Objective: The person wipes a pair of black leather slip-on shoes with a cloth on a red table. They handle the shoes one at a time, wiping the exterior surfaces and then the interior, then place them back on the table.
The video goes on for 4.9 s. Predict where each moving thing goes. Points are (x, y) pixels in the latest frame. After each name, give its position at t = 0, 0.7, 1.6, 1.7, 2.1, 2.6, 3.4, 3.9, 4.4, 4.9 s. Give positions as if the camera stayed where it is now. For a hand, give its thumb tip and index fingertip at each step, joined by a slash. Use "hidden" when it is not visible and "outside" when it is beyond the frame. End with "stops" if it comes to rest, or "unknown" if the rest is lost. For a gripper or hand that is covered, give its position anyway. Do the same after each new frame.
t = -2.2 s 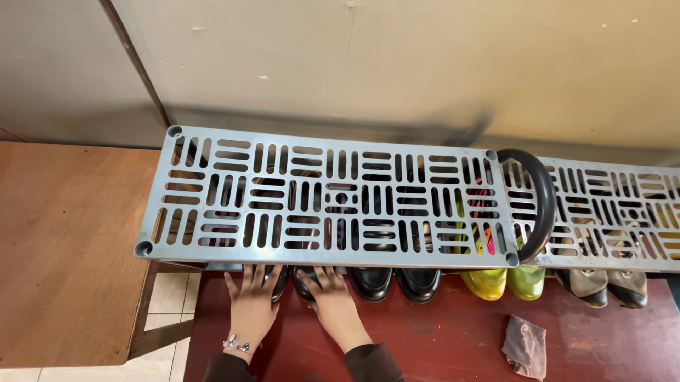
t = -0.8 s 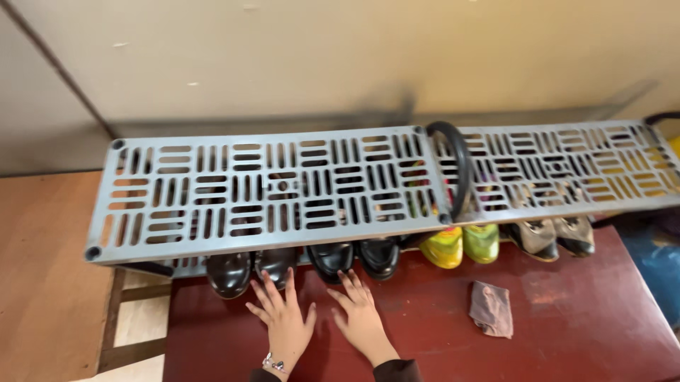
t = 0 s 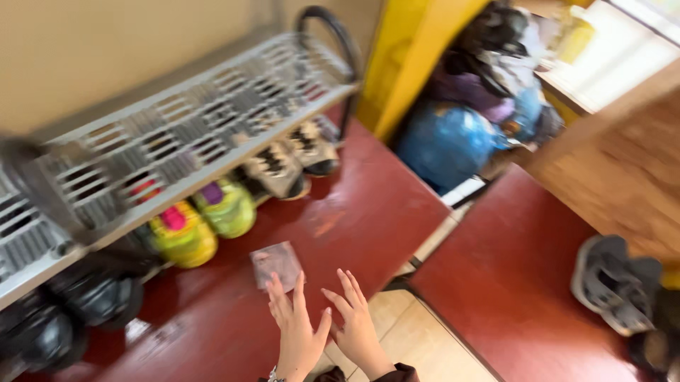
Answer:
black leather slip-on shoe with tan insole: hidden (504, 222) (504, 222) (504, 222) (504, 222) (504, 222) (465, 241) (477, 240) (525, 232) (520, 235)
black leather slip-on shoe with tan insole: hidden (541, 223) (541, 223) (541, 223) (541, 223) (541, 223) (499, 244) (511, 243) (540, 237) (528, 239)
left hand: (329, 308)/(297, 271) (379, 311)/(354, 272) (393, 308)/(383, 273) (397, 305)/(390, 274) (393, 297)/(387, 269) (391, 299)/(383, 272) (384, 294)/(367, 274) (399, 296)/(386, 271) (413, 299)/(403, 273) (414, 305)/(405, 280)
right hand: (326, 315)/(324, 291) (360, 312)/(358, 293) (395, 296)/(395, 279) (405, 293)/(406, 276) (407, 297)/(413, 267) (408, 290)/(413, 270) (432, 293)/(447, 273) (457, 292)/(459, 274) (477, 297)/(477, 272) (480, 302)/(480, 276)

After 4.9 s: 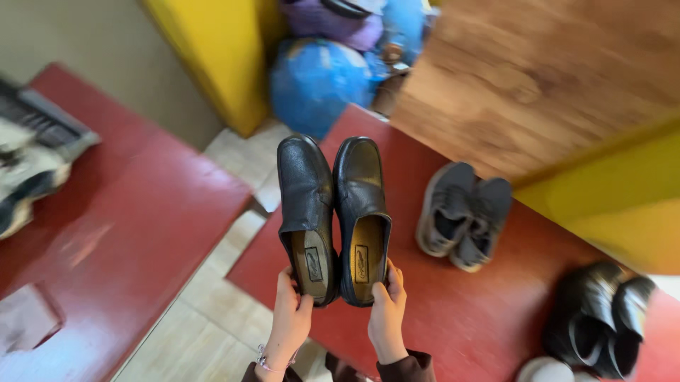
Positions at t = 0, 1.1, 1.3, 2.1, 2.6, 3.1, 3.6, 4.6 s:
black leather slip-on shoe with tan insole: (307, 220) (328, 248) (334, 247) (355, 295) stops
black leather slip-on shoe with tan insole: (362, 220) (363, 250) (367, 251) (388, 298) stops
small dusty-pink cloth: (25, 320) (25, 320) (25, 320) (293, 274) (309, 278) (370, 296) (378, 305) (388, 288)
left hand: (307, 294)/(299, 268) (314, 301)/(306, 282) (314, 301)/(304, 284) (300, 295)/(285, 266) (304, 295)/(296, 282) (337, 296)/(331, 271) (355, 304)/(359, 293) (347, 302)/(336, 264)
right hand: (376, 286)/(379, 257) (367, 300)/(377, 275) (366, 306)/(377, 277) (366, 310)/(378, 277) (374, 308)/(379, 278) (384, 293)/(382, 282) (385, 297)/(392, 292) (373, 304)/(367, 292)

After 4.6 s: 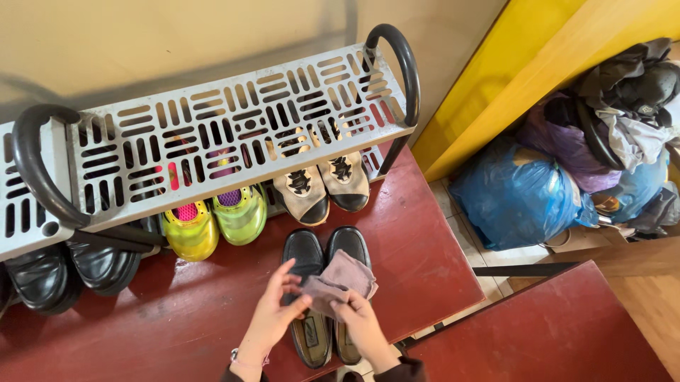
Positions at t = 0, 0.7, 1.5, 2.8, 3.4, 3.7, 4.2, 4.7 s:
black leather slip-on shoe with tan insole: (307, 296) (307, 296) (307, 296) (279, 286) (279, 293) stops
small dusty-pink cloth: (340, 284) (340, 289) (338, 304) (363, 278) (378, 270) (363, 275) (373, 270) (374, 271)
left hand: (304, 303)/(292, 266) (315, 298)/(308, 276) (331, 304)/(331, 280) (297, 304)/(307, 293) (356, 325)/(349, 320) (358, 327)/(351, 322) (359, 329)/(351, 325) (344, 323)/(338, 321)
right hand: (333, 302)/(328, 291) (325, 333)/(325, 293) (338, 312)/(345, 282) (358, 293)/(369, 266) (379, 287)/(365, 266) (368, 297)/(354, 275) (369, 293)/(358, 269) (368, 295)/(360, 270)

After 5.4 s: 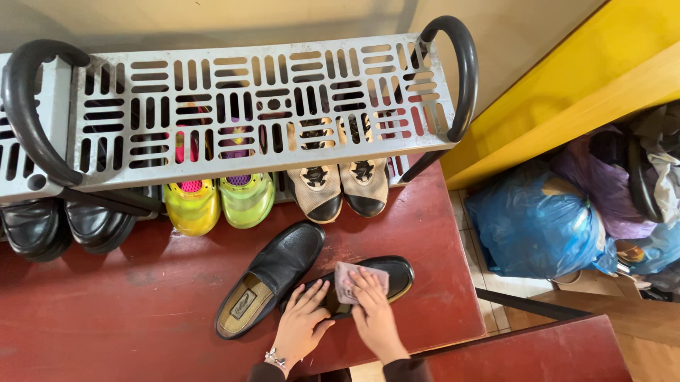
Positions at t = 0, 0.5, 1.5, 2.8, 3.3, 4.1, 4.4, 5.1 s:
black leather slip-on shoe with tan insole: (347, 288) (350, 288) (348, 288) (329, 296) (319, 299) (304, 313) (306, 307) (304, 305)
small dusty-pink cloth: (360, 282) (361, 283) (361, 284) (344, 291) (361, 283) (352, 294) (342, 300) (356, 296)
left hand: (332, 321)/(325, 318) (334, 322)/(327, 317) (333, 321)/(324, 318) (316, 332)/(312, 328) (305, 332)/(299, 329) (274, 315)/(254, 292) (278, 298)/(277, 291) (280, 302)/(263, 282)
right hand: (358, 304)/(350, 284) (358, 306)/(349, 283) (357, 308)/(350, 281) (336, 312)/(331, 296) (350, 306)/(342, 282) (348, 313)/(342, 294) (328, 329)/(324, 297) (344, 316)/(338, 290)

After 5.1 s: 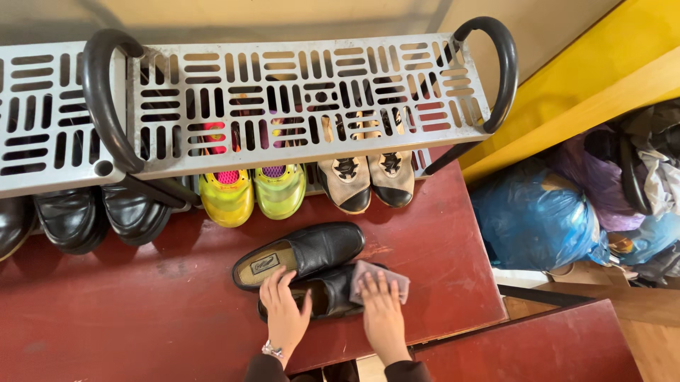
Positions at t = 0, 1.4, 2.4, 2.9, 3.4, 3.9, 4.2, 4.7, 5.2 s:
black leather slip-on shoe with tan insole: (329, 294) (329, 295) (326, 293) (322, 280) (332, 279) (346, 281) (340, 289) (329, 284) (331, 281)
small dusty-pink cloth: (378, 284) (371, 284) (369, 285) (382, 263) (357, 266) (342, 267) (340, 275) (358, 243) (354, 236)
left hand: (306, 292)/(291, 272) (324, 314)/(313, 301) (325, 316)/(318, 316) (322, 307)/(316, 304) (333, 323)/(329, 312) (340, 324)/(337, 309) (308, 301)/(294, 255) (295, 304)/(300, 274) (296, 306)/(299, 278)
right hand: (367, 304)/(360, 279) (360, 309)/(358, 283) (363, 307)/(355, 285) (373, 292)/(367, 266) (325, 304)/(330, 266) (333, 291)/(321, 269) (332, 304)/(320, 287) (345, 271)/(335, 244) (319, 289)/(332, 238)

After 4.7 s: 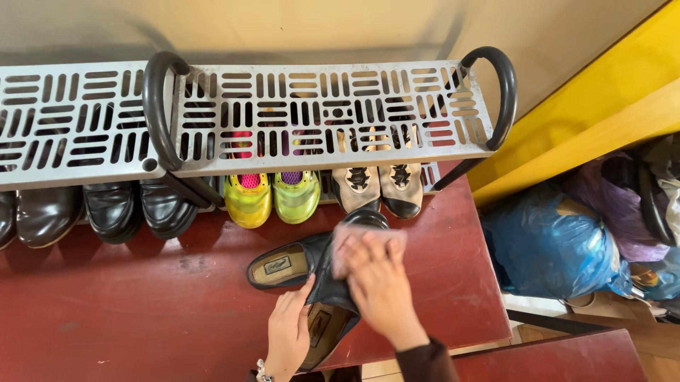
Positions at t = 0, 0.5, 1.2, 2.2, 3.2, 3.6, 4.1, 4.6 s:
black leather slip-on shoe with tan insole: (338, 289) (339, 286) (334, 284) (329, 276) (333, 270) (334, 271) (337, 275) (325, 265)
small dusty-pink cloth: (367, 249) (363, 241) (327, 257) (354, 230) (345, 261) (353, 253) (347, 229) (353, 248)
left hand: (304, 305)/(311, 277) (305, 307)/(310, 280) (303, 307)/(306, 286) (299, 302)/(301, 277) (300, 298)/(299, 274) (303, 299)/(304, 276) (304, 303)/(305, 278) (298, 290)/(294, 266)
right hand: (353, 275)/(345, 249) (327, 289)/(342, 242) (303, 305)/(309, 256) (324, 270)/(345, 230) (320, 292)/(315, 273) (329, 284)/(328, 256) (313, 269)/(319, 232) (339, 277)/(350, 240)

